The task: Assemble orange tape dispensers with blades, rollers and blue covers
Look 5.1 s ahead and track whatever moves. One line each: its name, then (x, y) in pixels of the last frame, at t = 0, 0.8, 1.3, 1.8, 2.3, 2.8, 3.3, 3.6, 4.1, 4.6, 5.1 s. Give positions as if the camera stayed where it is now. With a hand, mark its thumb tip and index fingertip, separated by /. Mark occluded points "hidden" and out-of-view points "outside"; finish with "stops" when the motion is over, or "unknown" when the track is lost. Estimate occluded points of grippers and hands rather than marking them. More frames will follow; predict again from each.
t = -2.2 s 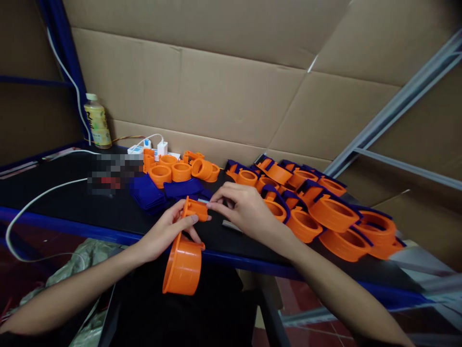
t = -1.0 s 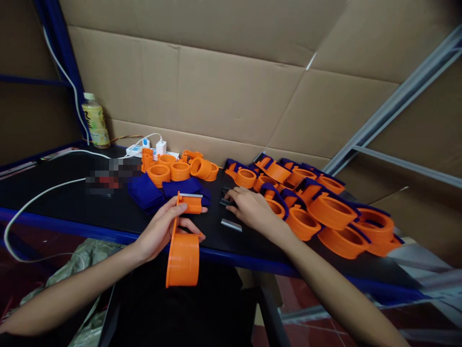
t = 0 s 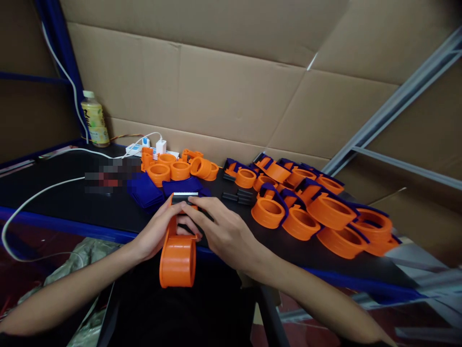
orange tape dispenser body: (178, 251) (169, 249) (172, 246) (173, 247) (173, 252) (187, 251) (185, 253) (186, 231) (171, 253) (191, 265) (207, 234)
serrated metal blade: (186, 194) (176, 190) (175, 189) (178, 191) (180, 193) (184, 189) hidden hidden hidden hidden hidden
small blue plastic clip: hidden (207, 196) (201, 192) (191, 198) (190, 205) (196, 201) (191, 203) hidden hidden hidden hidden
curved blue cover: hidden hidden hidden hidden hidden hidden hidden hidden (175, 186) (170, 172) (185, 198)
left hand: (186, 203)/(191, 202) (175, 195)/(194, 206) (178, 196)/(192, 206) (182, 198)/(184, 206) (189, 207)/(189, 208) (173, 199)/(190, 194) (178, 213)/(182, 195) (146, 183)/(177, 180) (166, 190)/(193, 196) (170, 199)/(189, 195) (177, 204)/(174, 198)
right hand: (202, 220)/(182, 209) (211, 198)/(205, 193) (204, 198)/(199, 183) (195, 210)/(195, 192) (195, 216)/(196, 200) (201, 211)/(198, 200) (193, 240)/(193, 222) (188, 221)/(189, 219) (181, 177)/(181, 178) (183, 165)/(182, 162) (213, 206)/(202, 202)

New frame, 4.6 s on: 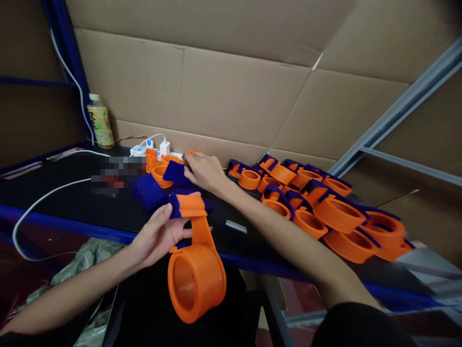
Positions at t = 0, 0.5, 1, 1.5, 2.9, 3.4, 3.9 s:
orange tape dispenser body: (196, 268) (212, 238) (208, 247) (184, 255) (256, 166) (253, 168) (258, 167)
curved blue cover: (175, 173) (192, 201) (196, 218) (215, 259) (249, 153) (241, 154) (251, 156)
left hand: (175, 201)/(194, 197) (182, 206)/(179, 200) (183, 222)/(177, 199) (197, 292)/(189, 223) (205, 232)/(218, 230) (210, 239)/(222, 244) (211, 244)/(222, 250)
right hand: (187, 166)/(187, 163) (219, 208)/(208, 204) (212, 240)/(207, 227) (213, 239)/(214, 233) (255, 161)/(258, 154) (238, 161)/(238, 158) (232, 179)/(233, 174)

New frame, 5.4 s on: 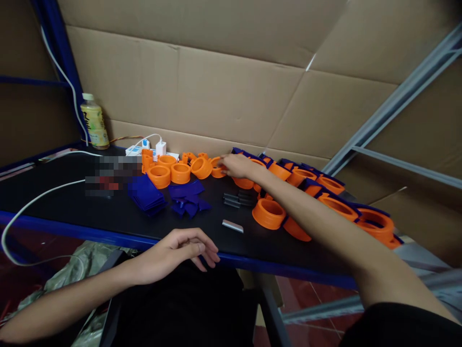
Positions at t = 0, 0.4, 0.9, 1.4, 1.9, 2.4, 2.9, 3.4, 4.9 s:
orange tape dispenser body: (217, 168) (217, 153) (200, 198) (166, 264) (174, 259) (183, 271) (183, 268) (186, 264) (174, 258)
serrated metal blade: hidden hidden hidden hidden (256, 239) (215, 213) (202, 211) (200, 206) (182, 196)
black roller: hidden hidden hidden hidden hidden hidden hidden (226, 196) (185, 202)
left hand: (207, 246)/(218, 253) (208, 244)/(218, 252) (173, 197)/(185, 186) (174, 194)/(195, 224) (189, 199)/(197, 216) (202, 216)/(200, 216) (202, 216)/(203, 213) (199, 212)/(200, 207) (184, 200)/(186, 202)
right hand: (223, 171)/(221, 168) (229, 160)/(225, 161) (215, 213)/(209, 209) (241, 236)/(228, 222) (268, 242)/(259, 241) (227, 217)/(220, 217) (215, 200)/(210, 195) (231, 194)/(229, 193) (216, 211)/(196, 208)

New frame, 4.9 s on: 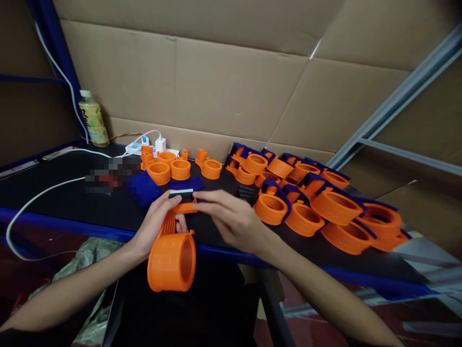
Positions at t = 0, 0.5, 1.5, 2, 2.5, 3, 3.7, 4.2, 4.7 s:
orange tape dispenser body: (172, 253) (170, 247) (177, 250) (174, 251) (172, 256) (179, 264) (194, 265) (180, 232) (182, 250)
black roller: (184, 198) (180, 193) (185, 197) (185, 197) (183, 199) (182, 205) (187, 207) hidden hidden
small blue plastic clip: hidden (203, 202) (203, 193) (196, 201) (191, 204) (191, 213) (197, 212) hidden hidden
left hand: (183, 196)/(186, 197) (176, 191)/(182, 195) (185, 195)/(184, 197) (185, 195)/(184, 198) (188, 202)/(187, 204) (191, 212)/(193, 202) (185, 222)/(188, 195) (154, 182)/(178, 175) (171, 191)/(201, 199)
right hand: (215, 206)/(195, 203) (209, 209)/(202, 200) (207, 193)/(197, 182) (201, 209)/(191, 191) (197, 216)/(195, 196) (202, 220)/(194, 202) (203, 226)/(198, 203) (191, 205)/(191, 210) (193, 178)/(195, 172)

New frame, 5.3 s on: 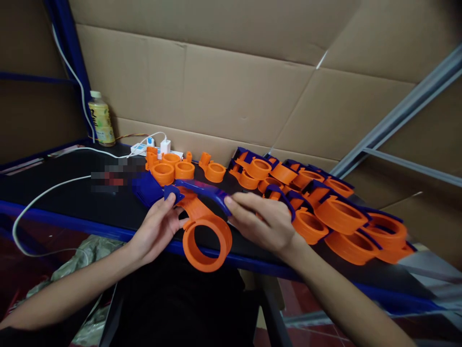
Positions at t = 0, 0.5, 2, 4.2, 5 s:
orange tape dispenser body: (205, 234) (210, 240) (187, 275) (225, 173) hidden
orange tape dispenser body: (214, 172) (214, 172) (214, 172) (214, 172) (191, 179)
curved blue cover: (202, 191) (208, 204) (215, 273) (223, 161) (231, 163)
left hand: (176, 193)/(188, 194) (179, 198)/(188, 198) (196, 332)/(193, 241) (210, 241)/(221, 243) (171, 193)/(188, 184)
right hand: (233, 205)/(222, 198) (243, 225)/(234, 220) (219, 255)/(223, 247) (222, 178)/(218, 167) (207, 205)/(208, 202)

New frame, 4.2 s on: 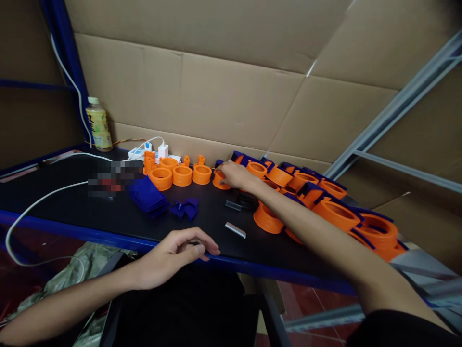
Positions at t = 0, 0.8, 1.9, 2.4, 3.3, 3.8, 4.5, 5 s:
orange tape dispenser body: (201, 173) (189, 185) (178, 260) (182, 267) (185, 262) (192, 262) (167, 246) (167, 249)
serrated metal blade: hidden hidden (236, 231) (234, 221) (198, 206) (194, 204) (168, 189) (169, 190)
black roller: (233, 205) (233, 205) (233, 205) (233, 205) (228, 211) (199, 211) (172, 194) (172, 196)
left hand: (208, 246)/(219, 247) (170, 198)/(186, 189) (193, 211)/(192, 213) (202, 221)/(202, 220) (198, 214)/(200, 215) (202, 219)/(201, 215) (170, 198)/(184, 204) (170, 199)/(187, 209)
right hand: (220, 182)/(216, 171) (205, 210)/(206, 207) (247, 236)/(235, 229) (246, 227)/(238, 224) (226, 212)/(221, 205) (204, 214)/(198, 206) (205, 202)/(191, 198) (206, 224)/(188, 219)

